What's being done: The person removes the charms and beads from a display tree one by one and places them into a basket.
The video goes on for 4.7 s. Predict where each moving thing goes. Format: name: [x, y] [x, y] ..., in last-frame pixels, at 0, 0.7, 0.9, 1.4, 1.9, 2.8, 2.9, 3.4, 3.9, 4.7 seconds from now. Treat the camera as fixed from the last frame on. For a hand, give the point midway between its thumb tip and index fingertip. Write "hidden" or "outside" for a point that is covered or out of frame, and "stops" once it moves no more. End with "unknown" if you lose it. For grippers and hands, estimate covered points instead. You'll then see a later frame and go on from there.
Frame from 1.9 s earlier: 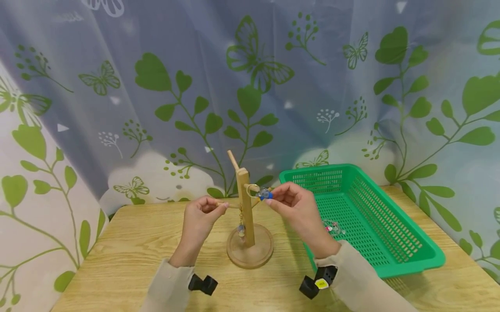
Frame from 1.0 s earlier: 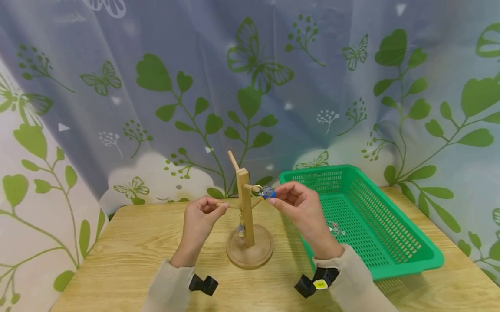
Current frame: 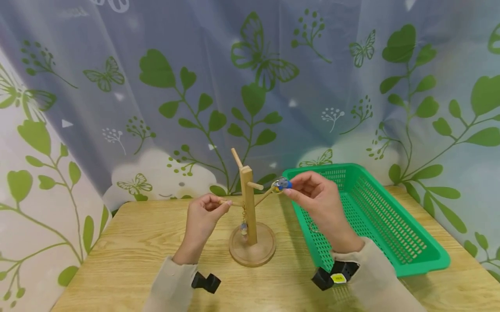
blue charm keychain: [282, 185] [305, 190] [311, 195] [324, 199] [327, 199] [328, 194] [328, 193] [325, 192] [319, 192] [317, 204]
left hand: [231, 200] [231, 199] [232, 198] [224, 191] [221, 178] [226, 158] [228, 156] [234, 149] [241, 152] [232, 157]
right hand: [286, 186] [307, 192] [312, 196] [324, 200] [327, 200] [327, 195] [327, 194] [324, 193] [319, 193] [317, 204]

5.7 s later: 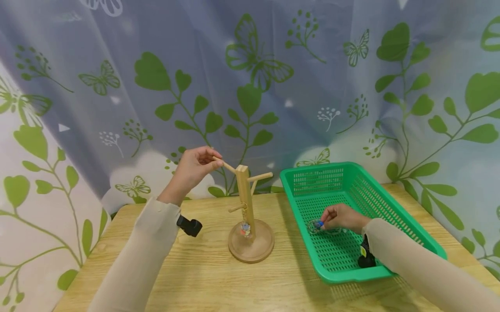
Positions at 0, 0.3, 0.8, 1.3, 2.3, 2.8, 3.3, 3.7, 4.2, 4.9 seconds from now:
right hand: [318, 222] [315, 218] [305, 207] [290, 202] [243, 242] [246, 240] [249, 233] [252, 228] stops

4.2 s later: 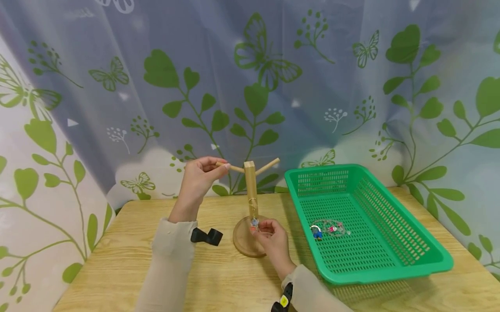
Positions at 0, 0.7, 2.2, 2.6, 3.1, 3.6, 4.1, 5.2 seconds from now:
gray and orange figure keychain: [255, 225] [255, 224] [258, 221] [259, 222] [261, 220] [263, 216] [269, 219] [297, 218]
right hand: [255, 224] [256, 225] [255, 224] [258, 224] [260, 223] [262, 219] [269, 221] [294, 220]

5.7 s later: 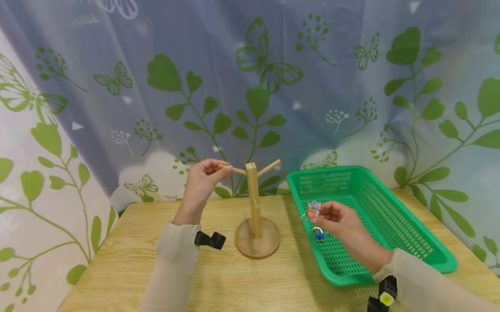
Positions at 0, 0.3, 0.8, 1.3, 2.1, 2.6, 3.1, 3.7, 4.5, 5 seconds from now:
gray and orange figure keychain: [313, 210] [323, 204] [328, 198] [331, 193] [334, 193] [335, 198] [333, 204] [327, 219] [325, 226] [327, 229]
right hand: [311, 215] [319, 208] [324, 204] [328, 197] [333, 195] [333, 200] [331, 206] [327, 217] stops

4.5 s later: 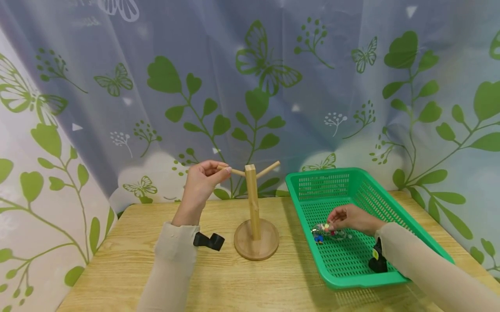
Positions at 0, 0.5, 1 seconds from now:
gray and orange figure keychain: [324, 228] [326, 231] [329, 237]

